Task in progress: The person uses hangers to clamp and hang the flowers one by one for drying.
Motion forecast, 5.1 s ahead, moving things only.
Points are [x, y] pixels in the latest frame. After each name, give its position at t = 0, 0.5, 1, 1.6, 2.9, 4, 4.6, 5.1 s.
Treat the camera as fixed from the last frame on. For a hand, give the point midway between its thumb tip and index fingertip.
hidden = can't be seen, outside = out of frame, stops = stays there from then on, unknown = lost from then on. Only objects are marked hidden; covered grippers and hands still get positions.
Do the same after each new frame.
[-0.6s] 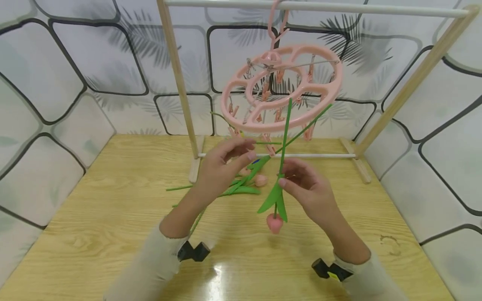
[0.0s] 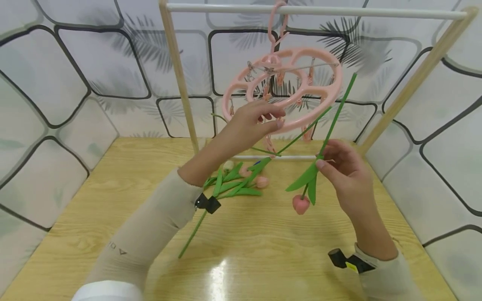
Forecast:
pink tulip: [324, 150] [331, 146] [339, 144] [334, 145] [327, 148] [316, 152] [315, 151] [306, 150]
left hand: [285, 120] [304, 122] [290, 127] [266, 129] [238, 116] [266, 136] [276, 135] [278, 136]
right hand: [320, 153] [329, 149] [334, 146] [331, 146] [324, 149] [312, 154] [312, 154] [304, 154]

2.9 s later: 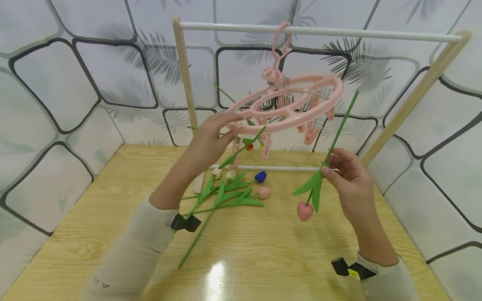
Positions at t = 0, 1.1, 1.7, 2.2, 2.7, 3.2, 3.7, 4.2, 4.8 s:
pink tulip: [328, 159] [318, 162] [316, 162] [308, 160] [301, 153] [303, 152] [300, 154] [300, 157] [300, 158]
left hand: [243, 126] [269, 146] [278, 145] [281, 147] [284, 148] [282, 146] [281, 147] [283, 148] [281, 151]
right hand: [325, 160] [314, 165] [313, 165] [305, 164] [299, 154] [301, 152] [298, 155] [300, 155] [302, 156]

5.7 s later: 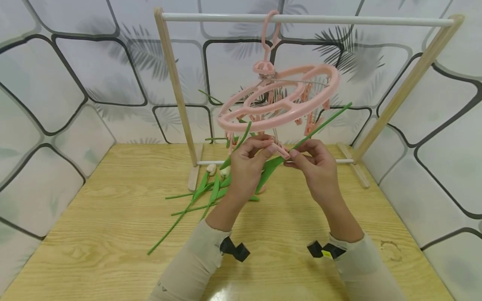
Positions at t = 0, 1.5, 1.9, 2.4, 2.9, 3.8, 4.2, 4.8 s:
pink tulip: [291, 153] [281, 155] [274, 156] [260, 156] stops
left hand: [273, 146] [269, 143] [265, 143] [262, 150] [241, 174] [187, 203] stops
right hand: [293, 152] [318, 136] [336, 104] [323, 93] [313, 103] [312, 107] [310, 107] [308, 108]

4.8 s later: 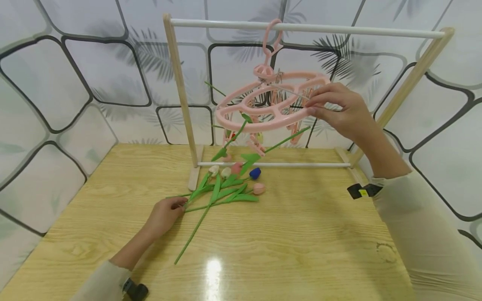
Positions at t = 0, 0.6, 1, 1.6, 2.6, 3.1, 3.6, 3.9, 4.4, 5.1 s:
white tulip: [187, 204] [186, 204] [191, 210] [198, 222] [234, 219] [243, 209] [247, 196] [246, 194] [246, 196] [245, 190]
left hand: [186, 204] [183, 207] [189, 212] [196, 225] [235, 221] [244, 210] [247, 202] [246, 201] [244, 200] [232, 183]
right hand: [307, 111] [306, 110] [307, 110] [305, 108] [354, 131] [273, 180] [248, 194] stops

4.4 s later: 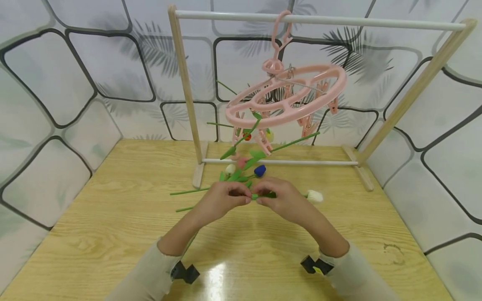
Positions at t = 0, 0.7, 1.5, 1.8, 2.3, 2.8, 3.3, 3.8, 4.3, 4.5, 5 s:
white tulip: [255, 196] [255, 192] [261, 184] [262, 186] [261, 186] [260, 185] [255, 187] [247, 187] [235, 202] [238, 207] [246, 213]
left hand: [251, 199] [239, 182] [255, 185] [259, 188] [260, 190] [260, 190] [257, 186] [248, 188] [237, 201] [241, 206] [250, 210]
right hand: [253, 198] [255, 196] [260, 185] [261, 184] [260, 182] [260, 181] [268, 176] [286, 179] [332, 139] [337, 114] [321, 99]

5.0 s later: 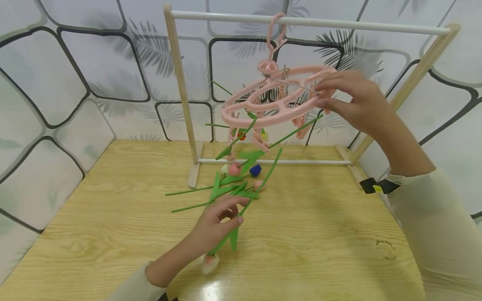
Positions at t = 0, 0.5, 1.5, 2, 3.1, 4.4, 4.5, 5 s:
white tulip: [242, 212] [245, 206] [268, 184] [276, 176] [276, 175] [275, 155] [275, 154] [276, 149]
left hand: [247, 209] [249, 205] [273, 183] [281, 173] [281, 173] [281, 153] [281, 152] [280, 144]
right hand: [316, 99] [310, 103] [285, 104] [274, 104] [278, 126] [278, 123] [280, 122] [283, 120]

